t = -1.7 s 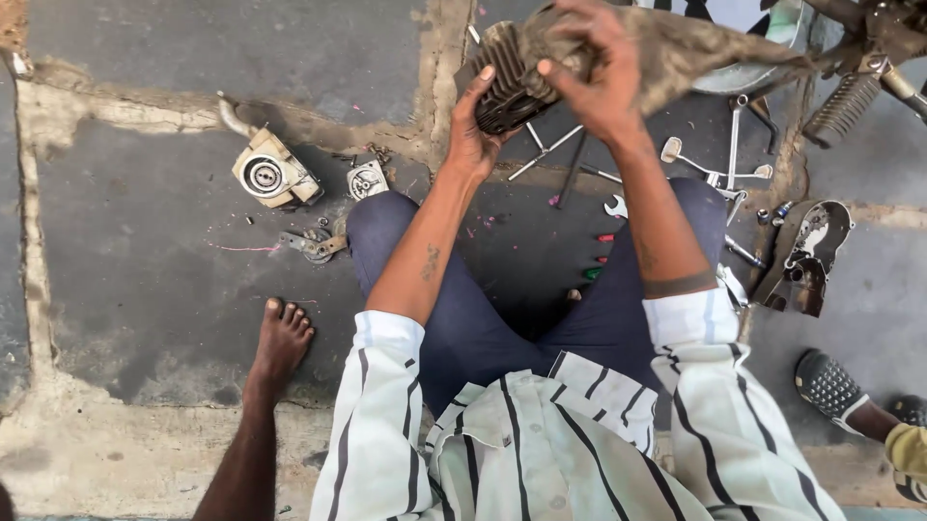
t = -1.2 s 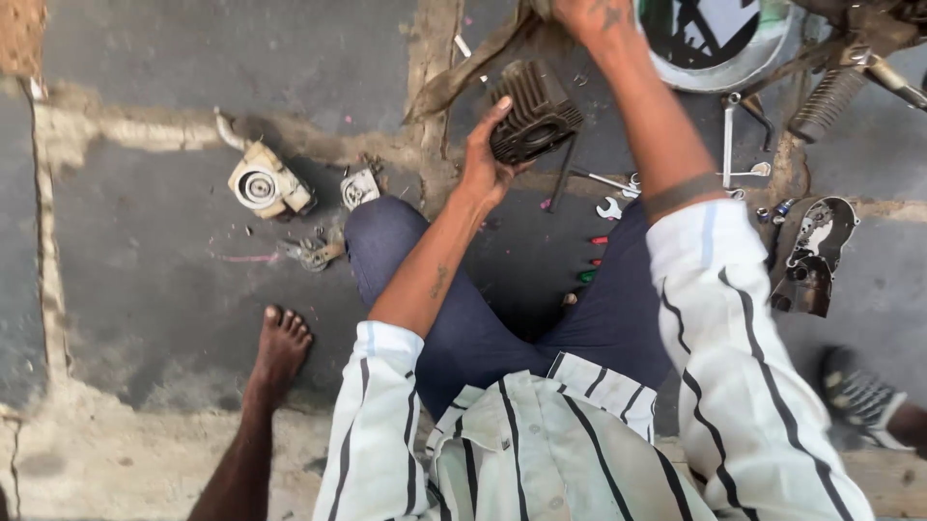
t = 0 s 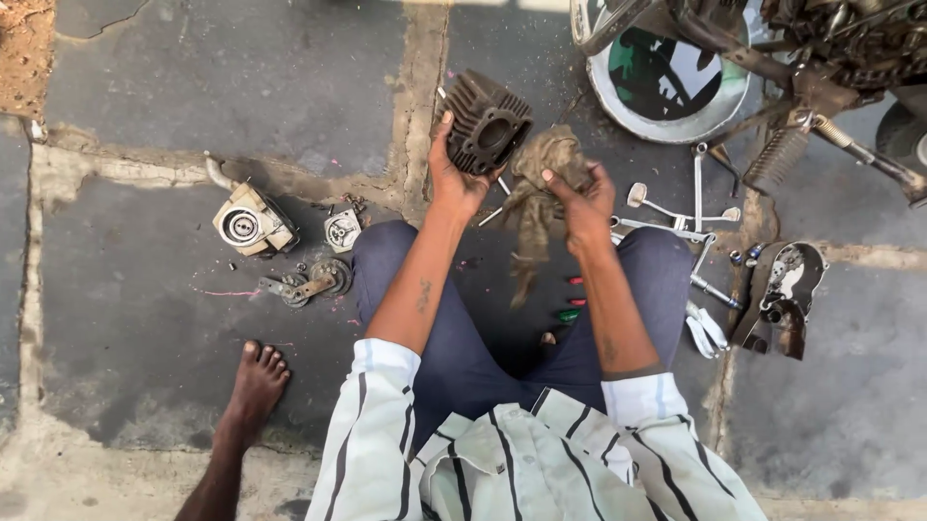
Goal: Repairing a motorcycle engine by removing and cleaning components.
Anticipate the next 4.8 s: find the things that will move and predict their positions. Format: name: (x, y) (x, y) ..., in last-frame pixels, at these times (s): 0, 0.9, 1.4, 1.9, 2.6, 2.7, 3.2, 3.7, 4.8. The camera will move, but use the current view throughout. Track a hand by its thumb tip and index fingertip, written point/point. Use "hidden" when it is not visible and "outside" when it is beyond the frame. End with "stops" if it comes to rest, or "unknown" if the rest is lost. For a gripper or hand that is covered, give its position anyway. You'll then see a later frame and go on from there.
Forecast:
dark finned engine cylinder block: (484, 123) (505, 128) (510, 125) (522, 136) (464, 144) (461, 147) (447, 156) (340, 113) (413, 179)
dirty brown rag: (543, 181) (501, 162) (507, 163) (514, 178) (521, 317) (502, 318) (502, 318) hidden (587, 323)
left hand: (447, 117)/(479, 112) (479, 130)/(508, 130) (476, 124)/(507, 121) (498, 139)/(518, 142) (432, 137)/(459, 129) (427, 135)/(452, 129) (440, 145)/(442, 145) (313, 162)/(304, 178) (658, 246)/(648, 240)
right hand: (548, 174)/(570, 156) (500, 202)/(518, 151) (507, 221)/(531, 165) (519, 212)/(530, 173) (545, 305)/(544, 287) (538, 243)/(534, 219) (446, 133)/(446, 128) (323, 140)/(356, 81) (572, 316)/(578, 314)

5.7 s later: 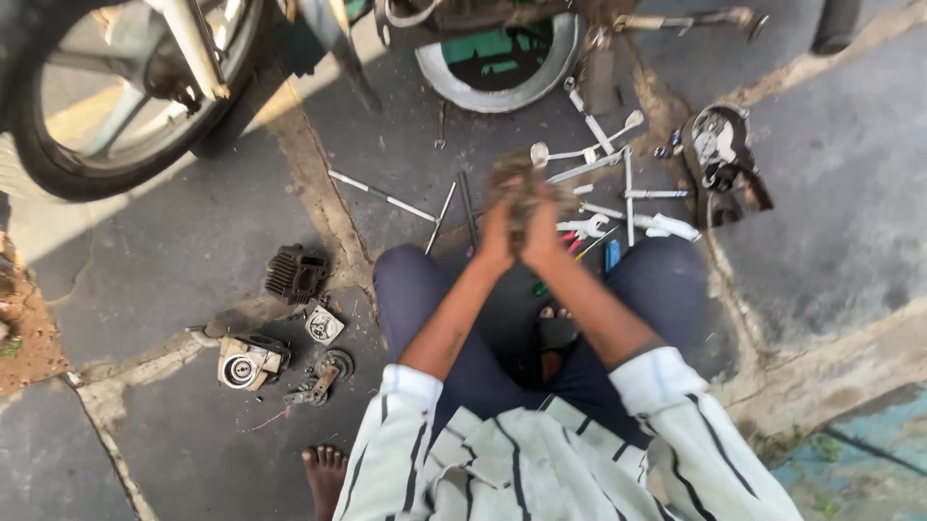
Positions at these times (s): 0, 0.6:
dirty brown rag: (519, 191) (766, 437)
left hand: (511, 191)/(508, 172) (628, 361)/(599, 334)
right hand: (539, 176)/(516, 175) (633, 346)/(619, 335)

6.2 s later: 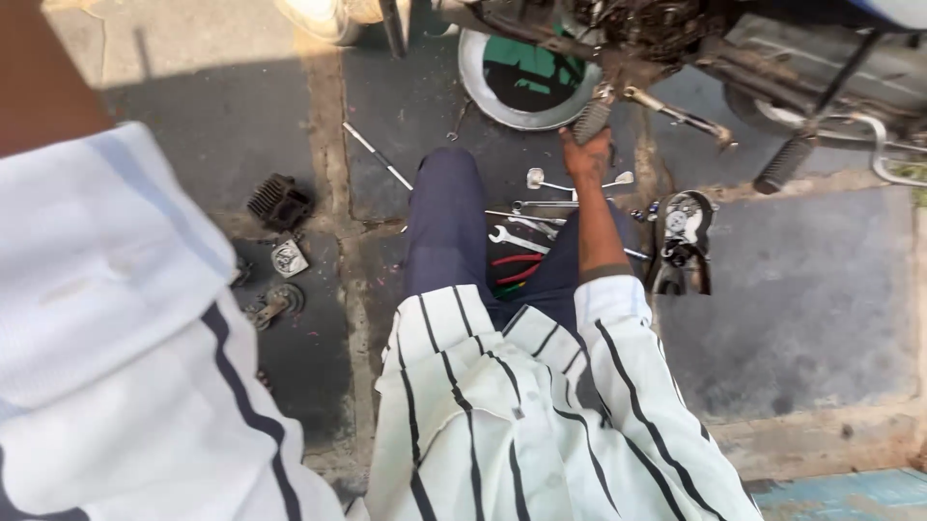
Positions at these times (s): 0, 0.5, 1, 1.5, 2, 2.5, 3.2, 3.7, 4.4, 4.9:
beige hose with curved metal pipe end: hidden hidden hidden (558, 25) (558, 25) (558, 25) (558, 25) (550, 47) (546, 53) (547, 61)
right hand: (563, 128)/(603, 124) (548, 149)/(582, 147) (556, 157)/(585, 156) (571, 183)/(598, 182) (566, 192)/(626, 188) (570, 186)/(630, 185) (559, 186)/(620, 188) (533, 65)/(536, 60) (527, 59)/(520, 70) (527, 66)/(522, 81)

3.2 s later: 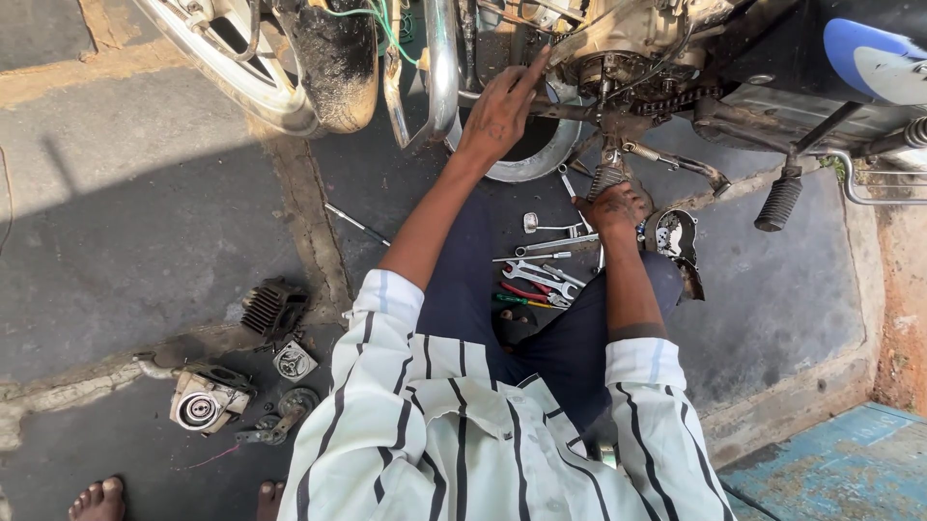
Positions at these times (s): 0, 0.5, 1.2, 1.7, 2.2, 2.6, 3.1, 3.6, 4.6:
beige hose with curved metal pipe end: (568, 48) (571, 72) (569, 78) (582, 89) (629, 114) (618, 84) (603, 74) (597, 69) (602, 57)
metal timing chain: hidden hidden hidden hidden (593, 57) (602, 14) (588, 30) (566, 35) (561, 39)
left hand: (528, 90)/(541, 50) (466, 82)/(470, 83) (471, 77)/(470, 74) (491, 118)/(484, 117) (581, 188)/(569, 189) (593, 26)/outside (584, 41)/(593, 0) (536, 40)/(555, 1) (514, 77)/(530, 59)
right hand: (571, 198)/(629, 190) (561, 93)/(557, 85) (555, 87)/(542, 98) (557, 95)/(548, 109) (617, 139)/(630, 141) (610, 122)/(623, 112) (621, 73)/(631, 19) (619, 65)/(616, 24) (601, 80)/(624, 29)

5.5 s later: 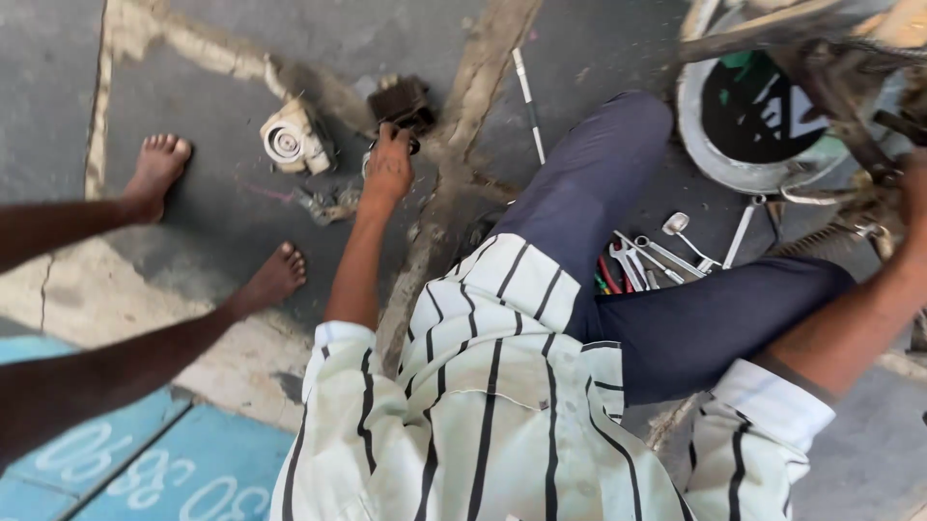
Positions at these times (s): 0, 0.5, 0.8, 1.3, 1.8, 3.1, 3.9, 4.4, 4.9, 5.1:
small black chain guide roller: (410, 143) (401, 163) (396, 175) (414, 199) stops
metal timing chain: hidden hidden hidden (877, 80) (897, 110) (889, 100) (862, 106) (879, 104) (873, 101) (869, 98)
left hand: (402, 151)/(410, 134) (401, 165)/(404, 156) (411, 177)/(399, 167) (701, 147)/(703, 132) (865, 119)/(913, 77) (864, 89)/(861, 126) (838, 94)/(844, 137) (855, 87)/(858, 133) (850, 85)/(856, 129) (851, 82)/(854, 125)

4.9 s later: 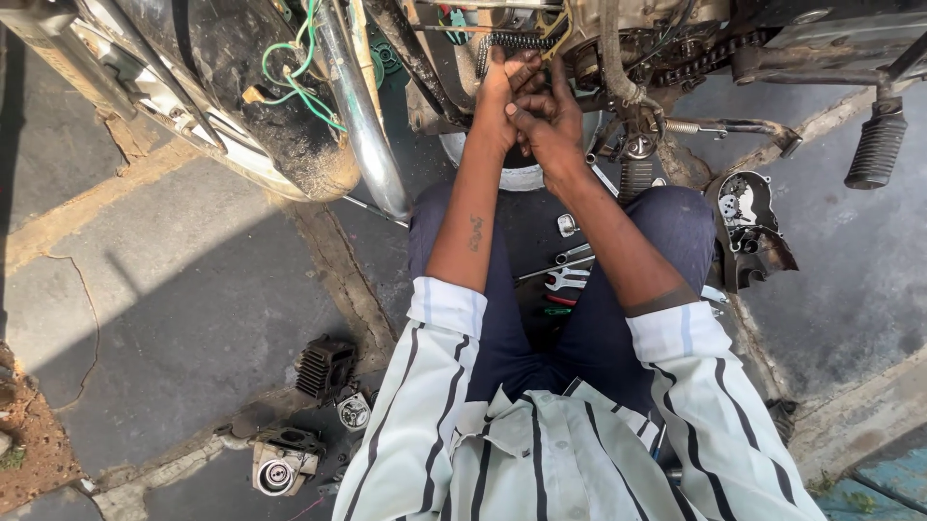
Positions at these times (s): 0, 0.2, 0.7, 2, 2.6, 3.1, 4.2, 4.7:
metal timing chain: (514, 41) (511, 41) (512, 45) (512, 53) (515, 47) (511, 82) (508, 91) (506, 90)
left hand: (493, 46)/(533, 56) (491, 44)/(530, 54) (490, 47)/(524, 62) (496, 52)/(519, 62) (521, 53)/(524, 46) (529, 74)/(526, 89) outside outside
right hand: (512, 112)/(561, 61) (511, 110)/(558, 60) (525, 94)/(545, 62) (533, 92)/(546, 63) (522, 96)/(551, 55) (529, 77)/(563, 35) (551, 47)/(553, 55) (553, 53)/(550, 60)

